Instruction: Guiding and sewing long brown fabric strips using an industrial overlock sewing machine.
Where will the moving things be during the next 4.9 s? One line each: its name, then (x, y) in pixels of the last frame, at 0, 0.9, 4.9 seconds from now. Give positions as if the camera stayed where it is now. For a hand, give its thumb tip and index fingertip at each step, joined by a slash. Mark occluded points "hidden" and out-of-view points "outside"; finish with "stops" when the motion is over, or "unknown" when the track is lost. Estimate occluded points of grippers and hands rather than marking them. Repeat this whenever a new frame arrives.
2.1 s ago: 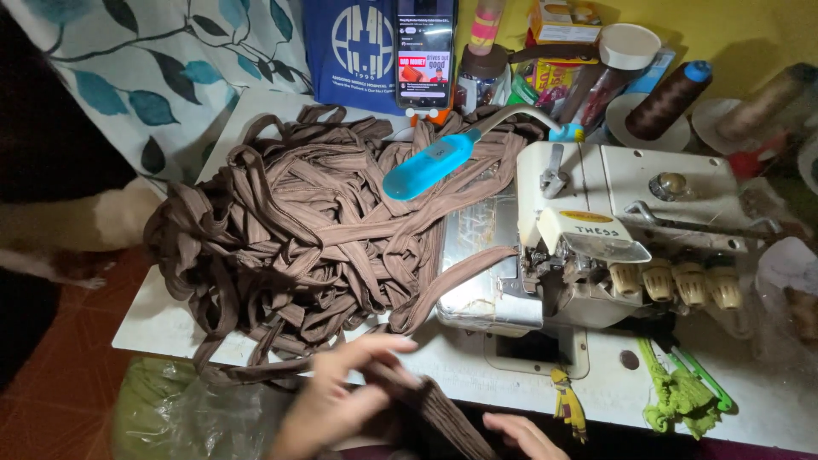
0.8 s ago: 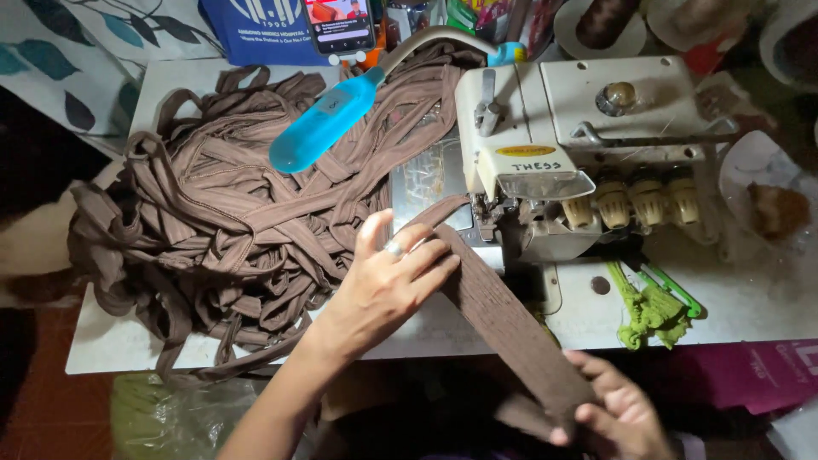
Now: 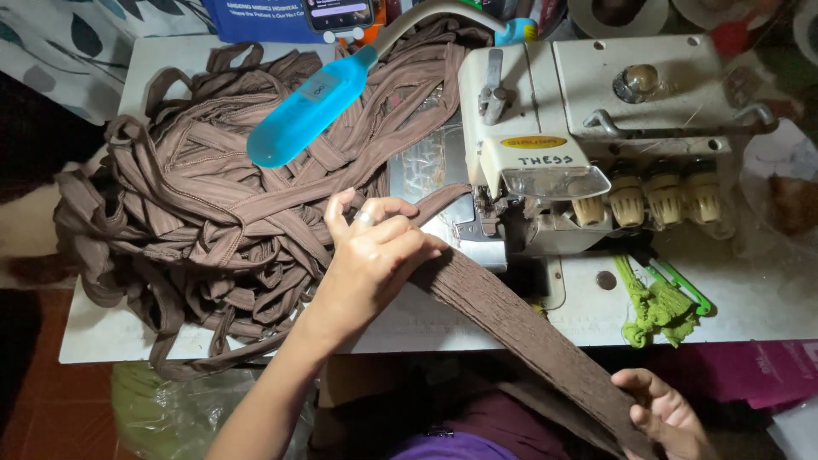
long brown fabric strip: (530, 339) (537, 335) (484, 335)
left hand: (434, 247)/(432, 255) (431, 250)/(417, 256) (475, 325)/(502, 266)
right hand: (631, 413)/(617, 380) (649, 420)/(631, 390) (466, 413)/(456, 385)

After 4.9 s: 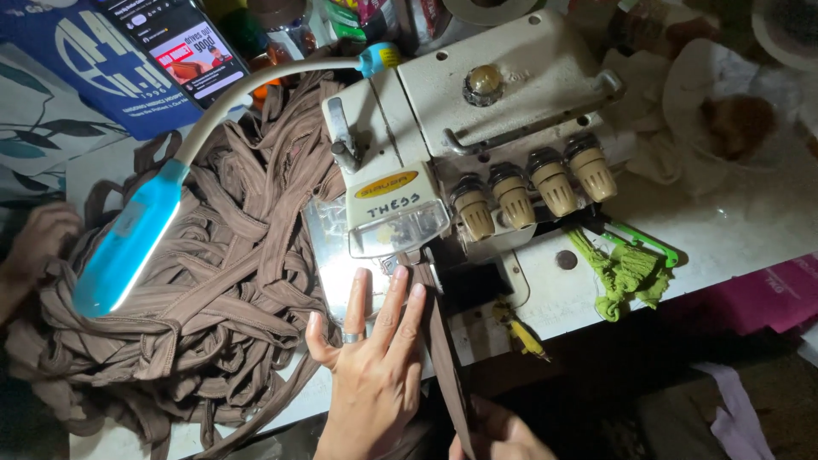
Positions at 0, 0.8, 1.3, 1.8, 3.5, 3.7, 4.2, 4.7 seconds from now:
long brown fabric strip: (442, 351) (431, 292) (424, 276) (417, 255) hidden hidden hidden hidden
long brown fabric strip: hidden hidden hidden hidden (371, 430) (385, 436) (454, 421) (443, 351)
left hand: (412, 353)/(419, 288) (406, 327)/(425, 289) (389, 316)/(409, 282) (434, 319)/(430, 257) outside outside (409, 425)/(440, 400) (369, 295)/(376, 283)
right hand: (453, 430)/(443, 401) (436, 317)/(424, 321) (440, 298)/(428, 332) (462, 329)/(453, 365) (499, 392)/(495, 396) (460, 421)/(448, 379) (451, 428)/(452, 428) (498, 408)/(495, 334)

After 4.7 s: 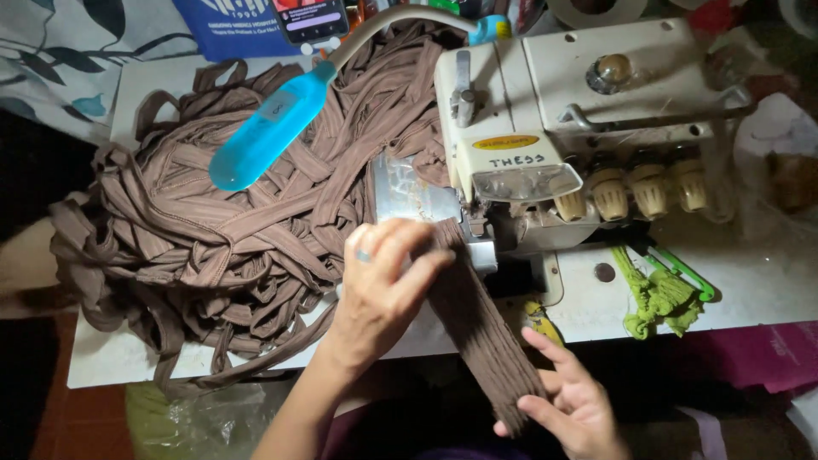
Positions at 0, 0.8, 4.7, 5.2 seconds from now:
left hand: (437, 260)/(445, 251) (415, 258)/(415, 250) (431, 304)/(463, 256) (433, 313)/(467, 261)
right hand: (519, 400)/(527, 331) (555, 409)/(530, 356) unknown

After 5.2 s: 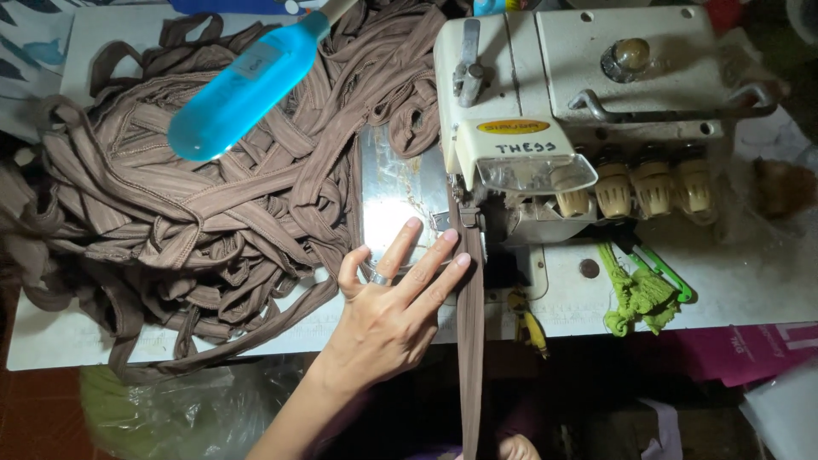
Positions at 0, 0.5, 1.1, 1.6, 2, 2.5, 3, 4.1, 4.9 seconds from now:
long brown fabric strip: (470, 326) (472, 314) (470, 295) (472, 259) (466, 236) (464, 212) hidden hidden hidden
long brown fabric strip: hidden hidden hidden hidden hidden hidden hidden (301, 433) outside
left hand: (420, 310)/(462, 259) (424, 313)/(467, 265) (426, 310)/(468, 265) (429, 305)/(464, 273) (426, 299)/(455, 259) (473, 285)/(481, 222) (333, 429)/(320, 422) (275, 451)/(274, 434) outside

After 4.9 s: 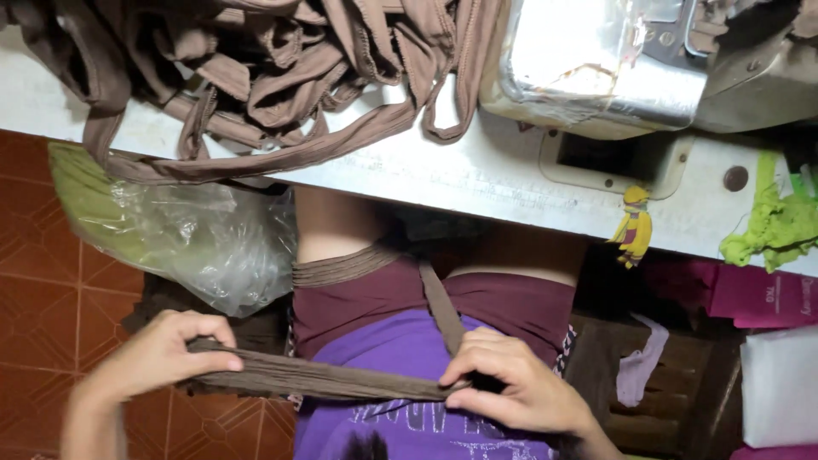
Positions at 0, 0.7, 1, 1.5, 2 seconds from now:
long brown fabric strip: (339, 379) (364, 263) (528, 318) (615, 246) (650, 214)
left hand: (240, 366)/(228, 366) (180, 280)/(163, 248) (533, 360)/(542, 337) (711, 142)/(692, 138) (626, 25)/(656, 37)
right hand: (442, 398)/(442, 386) (507, 273)/(506, 256) (492, 323)/(504, 241) (558, 316)/(533, 301) (678, 343)/(661, 266)

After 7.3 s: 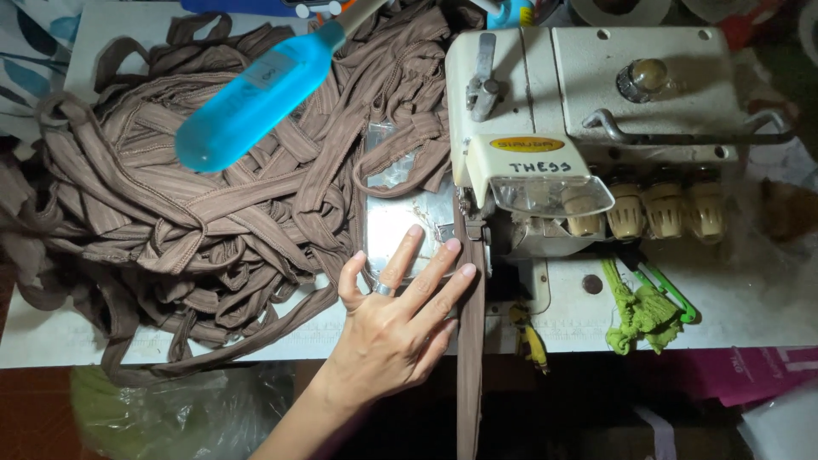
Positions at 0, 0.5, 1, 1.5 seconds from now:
long brown fabric strip: (470, 332) (472, 328) (474, 325) (480, 300)
left hand: (447, 316)/(468, 268) (431, 325)/(473, 272) (425, 335)/(471, 270) (437, 340)/(480, 283)

